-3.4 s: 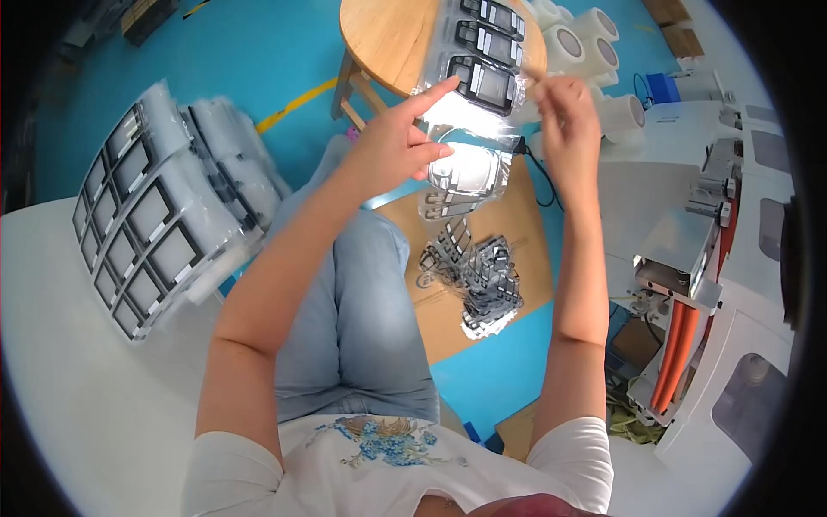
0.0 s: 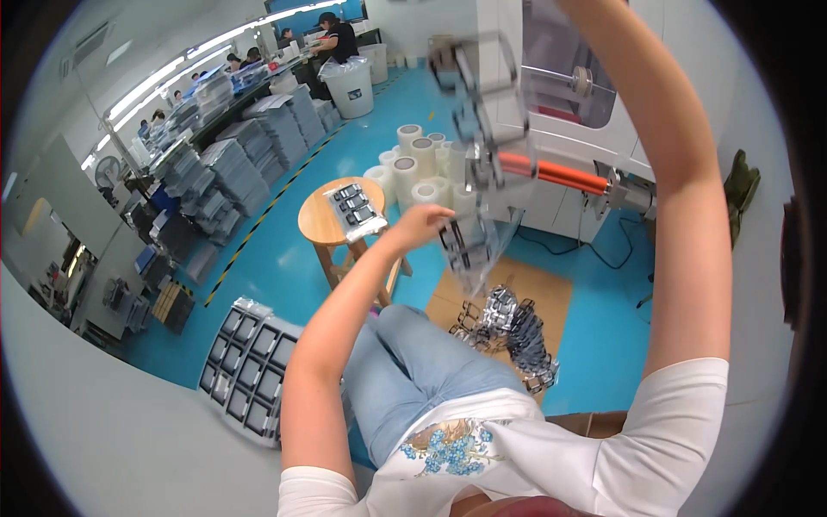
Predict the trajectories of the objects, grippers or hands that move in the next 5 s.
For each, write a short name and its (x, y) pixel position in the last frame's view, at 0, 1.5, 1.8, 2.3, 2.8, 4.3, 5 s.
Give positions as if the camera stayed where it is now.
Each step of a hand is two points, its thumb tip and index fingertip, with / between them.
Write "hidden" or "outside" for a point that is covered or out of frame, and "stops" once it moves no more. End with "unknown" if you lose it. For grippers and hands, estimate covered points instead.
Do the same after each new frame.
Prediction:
long clear film strip with black frames: (476, 213) (395, 248) (393, 251) (391, 251) (398, 243) (399, 239) (391, 250)
small thin metal blade: hidden (390, 208) (379, 228) (381, 192) (383, 155) (424, 219) (384, 224)
left hand: (429, 223)/(443, 209) (382, 248)/(366, 230) (381, 247)/(363, 229) (381, 247)/(362, 228) (398, 258)/(395, 250) (390, 252)/(382, 242) (383, 246)/(362, 230)
right hand: outside (397, 208)/(393, 207) (391, 229)/(381, 224) (410, 222)/(403, 220) (382, 168)/(385, 170) (410, 234)/(411, 229) (393, 219)/(386, 217)

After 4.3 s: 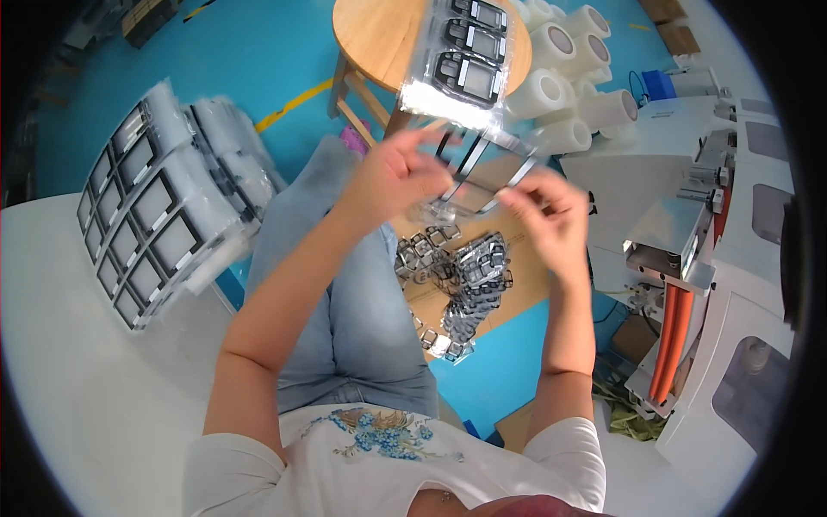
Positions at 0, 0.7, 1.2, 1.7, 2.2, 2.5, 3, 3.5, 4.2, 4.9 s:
long clear film strip with black frames: (478, 174) (449, 165) (453, 176) (463, 170) (454, 169) (446, 169) (477, 193) (456, 163) (466, 176) (455, 172)
small thin metal blade: (548, 207) (480, 118) (533, 155) (557, 30) (472, 121) (452, 121) (617, 99) (502, 106) (512, 95) (522, 83)
left hand: (444, 177)/(447, 139) (442, 148)/(432, 83) (447, 156)/(432, 87) (448, 141)/(441, 101) (444, 143)/(437, 84) (442, 146)/(434, 83) (441, 192)/(446, 152) (443, 144)/(429, 81) (455, 160)/(439, 91) (451, 140)/(443, 83)
right hand: (503, 196)/(513, 187) (501, 127)/(494, 113) (536, 175)/(538, 159) (533, 21)/(537, 23) (491, 134)/(485, 120) (491, 144)/(480, 129) (558, 75)/(556, 79) (516, 116)/(509, 98) (512, 193)/(522, 171) (532, 98)/(527, 91)

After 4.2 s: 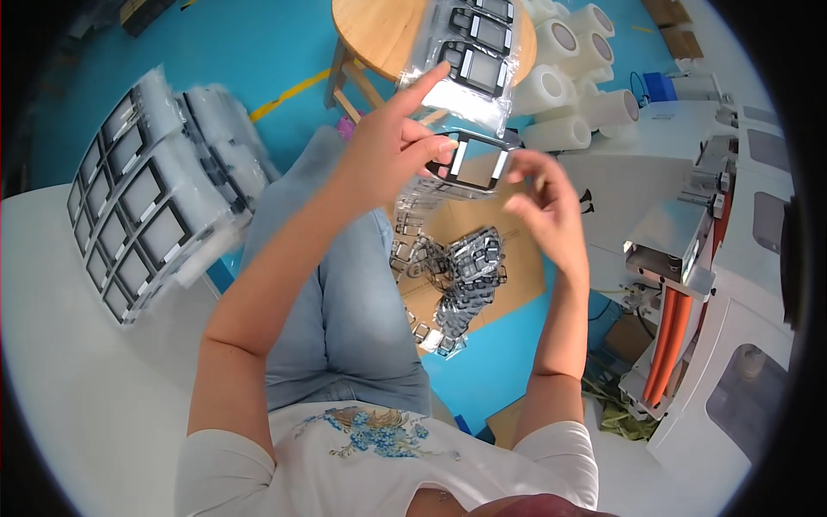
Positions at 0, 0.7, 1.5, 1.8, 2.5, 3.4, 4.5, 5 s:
long clear film strip with black frames: (463, 168) (451, 164) (455, 183) (464, 171) (436, 193) (472, 172) (457, 186) (469, 170)
small thin metal blade: (513, 85) (524, 73) (529, 201) (504, 173) (427, 104) (561, 15) hidden (547, 16)
left hand: (451, 151)/(436, 79) (447, 129)/(441, 71) (445, 167)/(437, 105) (447, 158)/(430, 98) (443, 139)/(434, 71) (446, 135)/(435, 100) (443, 156)/(438, 82) (450, 125)/(432, 67)
right hand: (510, 187)/(521, 164) (534, 89)/(529, 82) (497, 188)/(500, 177) (566, 3)/(564, 9) (464, 125)/(449, 109) outside/(539, 9) (507, 193)/(517, 176) (517, 4)/(520, 16)

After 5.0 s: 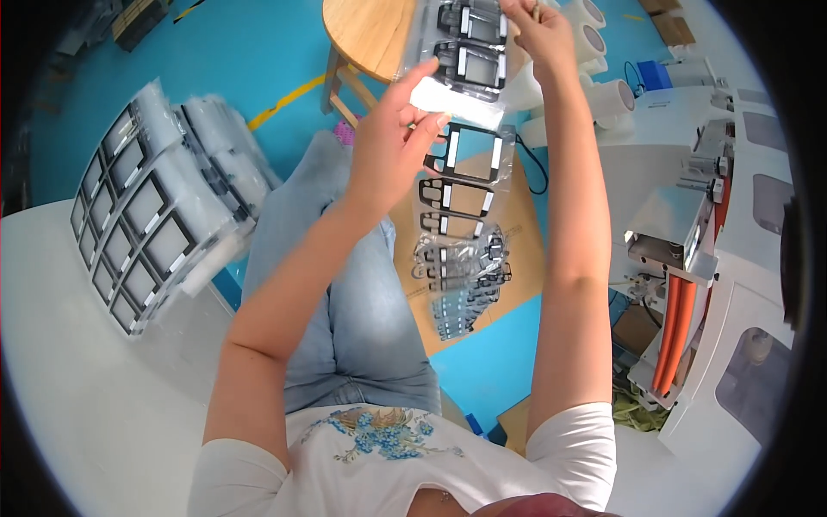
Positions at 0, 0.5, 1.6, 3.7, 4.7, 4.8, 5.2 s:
long clear film strip with black frames: (465, 168) (447, 195) (461, 167) (480, 184) (437, 197) (437, 186) (479, 184)
small thin metal blade: (535, 12) (443, 110) (555, 42) (601, 143) (426, 110) (457, 115) (596, 160)
left hand: (444, 123)/(423, 67) (441, 144)/(433, 75) (441, 144)/(422, 84) (456, 202)/(462, 171) (441, 142)/(427, 76) (435, 141)/(420, 76) (445, 211)/(453, 194)
right hand: (505, 1)/(509, 13) (469, 125)/(461, 109) (520, 31)/(526, 32) (537, 138)/(542, 135) (469, 131)/(457, 115) (507, 142)/(502, 129) (535, 146)/(539, 143)

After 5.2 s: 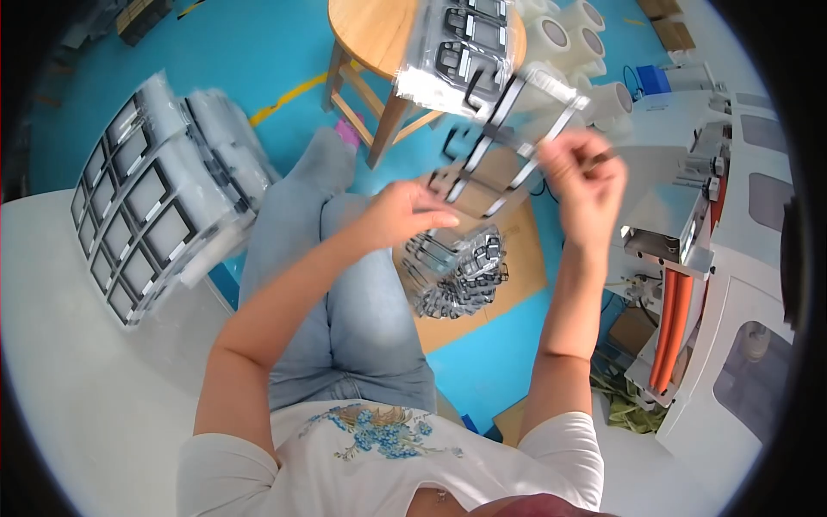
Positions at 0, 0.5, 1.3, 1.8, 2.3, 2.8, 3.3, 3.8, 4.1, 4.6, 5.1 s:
long clear film strip with black frames: (485, 181) (462, 172) (463, 185) (477, 170) (461, 169) (458, 170) (478, 161) (467, 171) (465, 178) (443, 191) (501, 172)
small thin metal blade: (598, 159) (549, 41) (561, 165) (530, 138) (494, 111) (527, 149) (559, 192) (555, 44) (516, 108) (460, 115) (633, 130)
left hand: (450, 207)/(458, 191) (446, 142)/(431, 79) (456, 148)/(436, 83) (461, 130)/(437, 72) (455, 139)/(440, 78) (453, 143)/(441, 79) (451, 164)/(446, 105) (451, 142)/(426, 80) (452, 144)/(438, 76) (447, 149)/(437, 78) (446, 205)/(456, 164)
right hand: (539, 144)/(543, 141) (538, 49)/(537, 45) (536, 181)/(543, 169) (546, 7)/(544, 19) (506, 122)/(504, 108) (508, 145)/(499, 129) (513, 171)/(518, 170) (549, 46)/(543, 44) (529, 123)/(522, 103) (498, 144)/(488, 130) (572, 104)/(571, 101)

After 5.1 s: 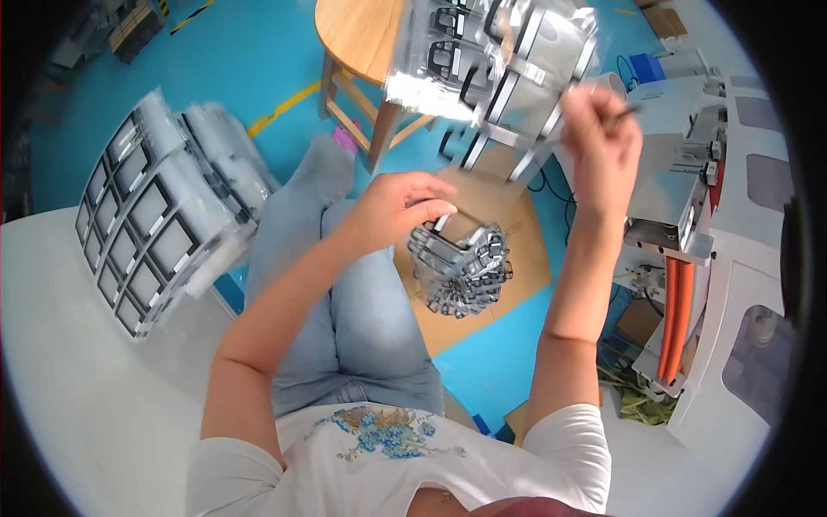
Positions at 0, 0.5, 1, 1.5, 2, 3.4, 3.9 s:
long clear film strip with black frames: (491, 168) (456, 173) (443, 189) (513, 185) (453, 166) (466, 166) (455, 186)
small thin metal blade: (622, 116) (506, 94) (569, 107) (655, 139) (533, 37) (540, 20) (449, 114)
left hand: (440, 205)/(448, 163) (439, 142)/(420, 76) (438, 144)/(419, 81) (463, 232)/(475, 192) (440, 137)/(423, 81) (445, 137)/(425, 78) (447, 147)/(434, 80)
right hand: (557, 95)/(556, 91) (515, 106)/(508, 92) (495, 140)/(489, 130) (579, 101)/(576, 104) (529, 51)/(521, 46) (514, 22)/(521, 26) (474, 129)/(466, 113)

